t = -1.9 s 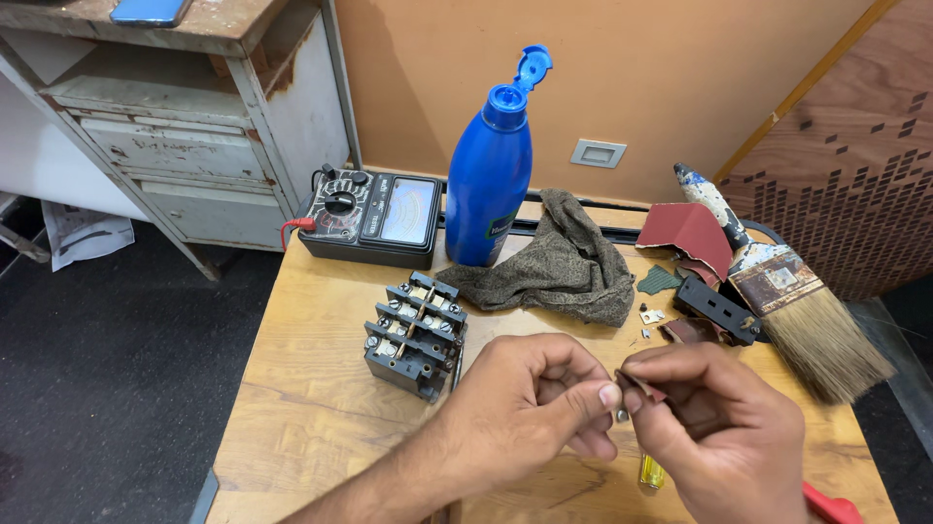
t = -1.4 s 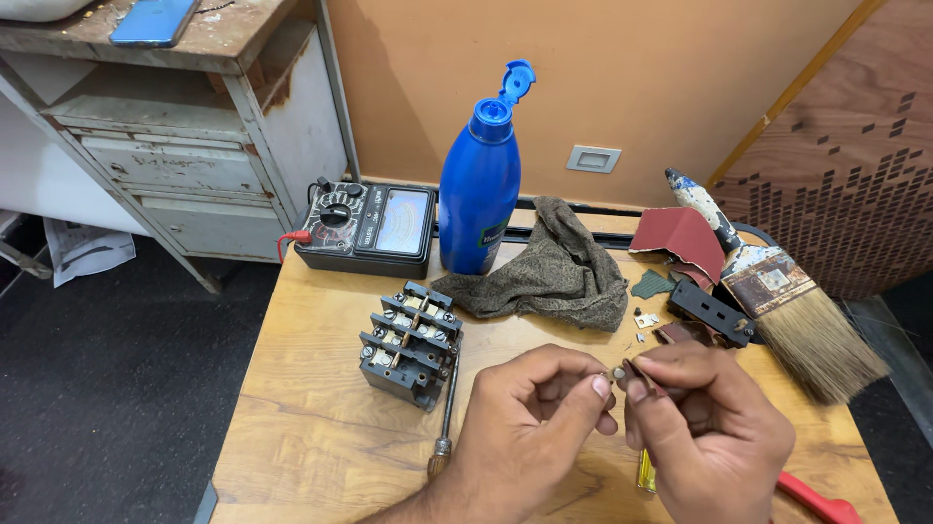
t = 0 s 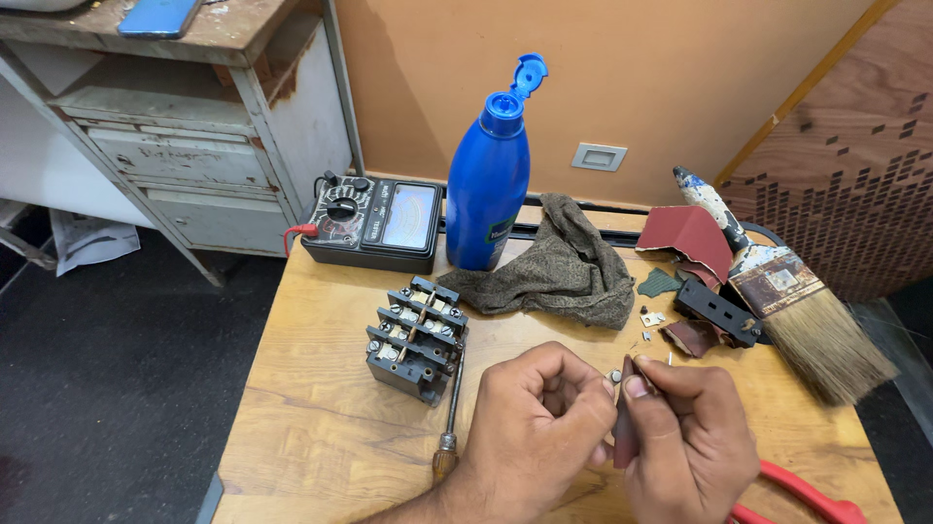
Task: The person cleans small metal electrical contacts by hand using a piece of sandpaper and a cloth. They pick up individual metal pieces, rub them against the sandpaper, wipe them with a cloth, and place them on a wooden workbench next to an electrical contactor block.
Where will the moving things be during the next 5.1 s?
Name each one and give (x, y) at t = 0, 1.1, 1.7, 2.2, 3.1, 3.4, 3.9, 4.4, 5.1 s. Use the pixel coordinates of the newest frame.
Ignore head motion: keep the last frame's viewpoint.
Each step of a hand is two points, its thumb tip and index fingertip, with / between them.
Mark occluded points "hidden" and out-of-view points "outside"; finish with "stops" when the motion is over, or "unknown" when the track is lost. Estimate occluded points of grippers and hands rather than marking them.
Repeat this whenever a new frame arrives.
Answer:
small metal contact strip with round pads: (615, 378) (618, 400) (623, 418) (626, 424) (614, 410) (621, 412) (618, 398) (615, 385) hidden
small folded sandpaper piece: (627, 412) (655, 402) (617, 400) (613, 406) (671, 380) (691, 372) (607, 400) (623, 385) (614, 376)
left hand: (606, 389)/(601, 401) (603, 409)/(601, 418) (611, 429)/(599, 439) (616, 437)/(605, 445) (593, 417)/(589, 429) (599, 422)/(603, 432) (624, 443)/(620, 449) (603, 395)/(601, 410) (612, 414)/(609, 423)
right hand: (643, 383)/(648, 370) (658, 379)/(635, 359) (645, 413)/(618, 379) (632, 409)/(615, 384) (680, 425)/(650, 389) (721, 378)/(710, 357) (628, 396)/(612, 376) (636, 390)/(647, 374) (629, 377)/(632, 363)

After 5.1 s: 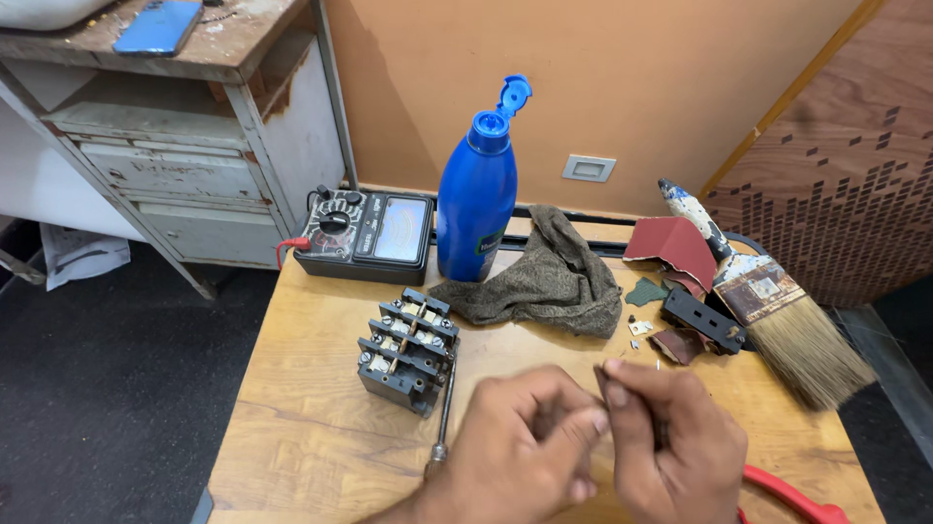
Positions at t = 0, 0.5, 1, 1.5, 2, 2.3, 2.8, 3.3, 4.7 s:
small metal contact strip with round pads: hidden hidden (601, 378) (598, 384) (580, 371) (581, 373) (596, 391) (592, 385) (611, 410)
small folded sandpaper piece: (604, 383) (601, 385) (646, 391) (608, 380) (627, 379) (617, 395) (603, 385) (615, 397) (611, 401)
left hand: (601, 420)/(599, 429) (589, 404)/(589, 415) (583, 397)/(580, 408) (599, 406)/(598, 423) (575, 377)/(590, 396) (571, 382)/(594, 398) (594, 405)/(602, 424) (586, 397)/(589, 411) (600, 417)/(602, 430)
right hand: (619, 384)/(621, 371) (618, 388)/(623, 378) (671, 383)/(661, 361) (619, 386)/(610, 354) (639, 376)/(631, 351) (629, 392)/(627, 364) (621, 392)/(614, 373) (628, 401)/(627, 382) (622, 395)/(618, 380)

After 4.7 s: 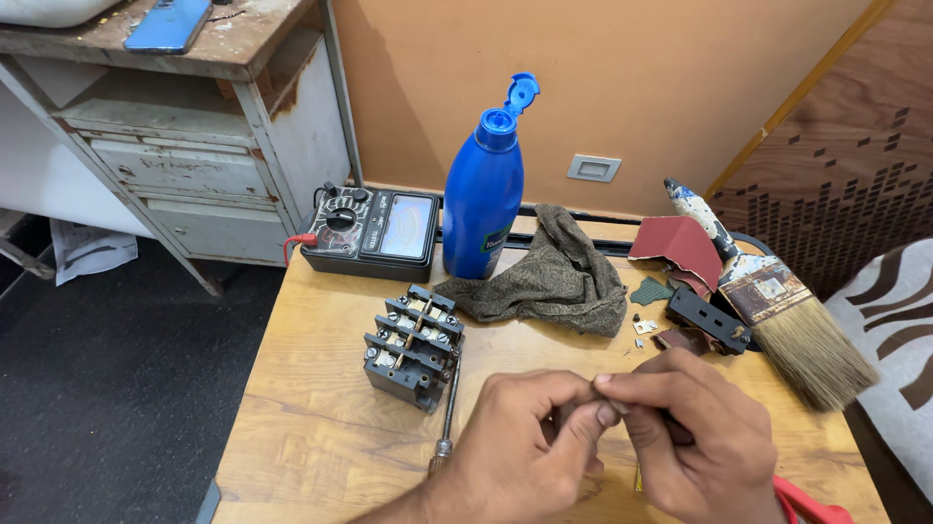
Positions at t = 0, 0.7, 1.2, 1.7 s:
small metal contact strip with round pads: (612, 406) (596, 372) (591, 377) (603, 396)
left hand: (602, 413)/(604, 426) (593, 392)/(603, 395) (588, 394)/(597, 399) (599, 412)/(602, 417)

